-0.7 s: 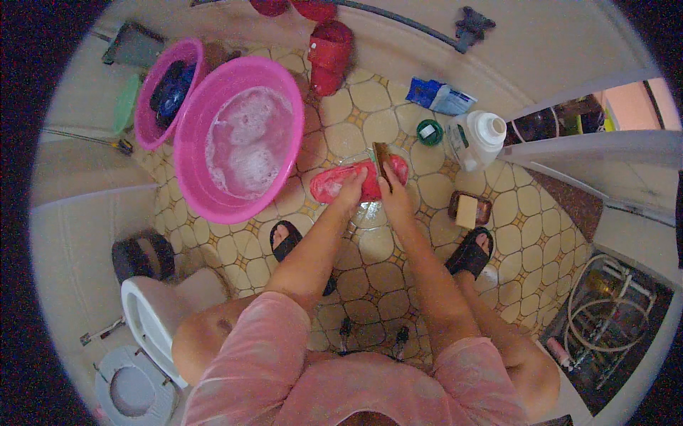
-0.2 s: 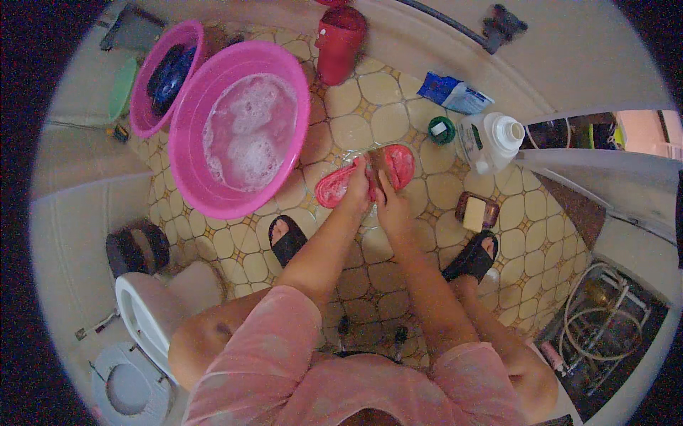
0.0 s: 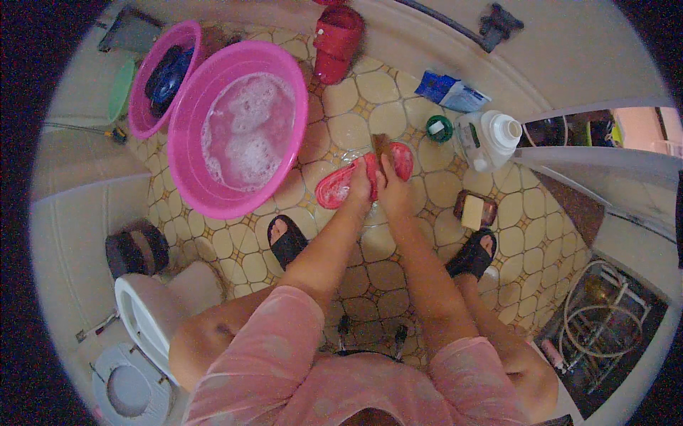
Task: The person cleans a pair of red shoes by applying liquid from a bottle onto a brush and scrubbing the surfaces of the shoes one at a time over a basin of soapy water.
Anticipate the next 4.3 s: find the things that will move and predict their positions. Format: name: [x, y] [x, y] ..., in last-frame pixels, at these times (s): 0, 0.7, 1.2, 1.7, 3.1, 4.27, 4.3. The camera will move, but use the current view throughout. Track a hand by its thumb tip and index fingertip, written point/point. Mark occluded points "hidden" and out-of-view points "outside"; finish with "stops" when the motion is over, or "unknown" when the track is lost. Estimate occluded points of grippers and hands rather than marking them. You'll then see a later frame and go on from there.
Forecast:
brown scrub brush: [382, 154] [383, 187] [399, 181] [391, 194] [361, 192] [365, 178] [369, 174]
left hand: [360, 159]/[378, 159] [358, 165]/[371, 171] [361, 163]/[374, 166] [354, 160]/[359, 164] [345, 162]/[362, 162] [352, 159]/[369, 156] [351, 161]/[368, 156]
right hand: [376, 175]/[384, 156] [382, 205]/[387, 187] [393, 195]/[399, 178] [389, 211]/[395, 192] [364, 213]/[366, 191] [369, 191]/[372, 173] [370, 189]/[374, 170]

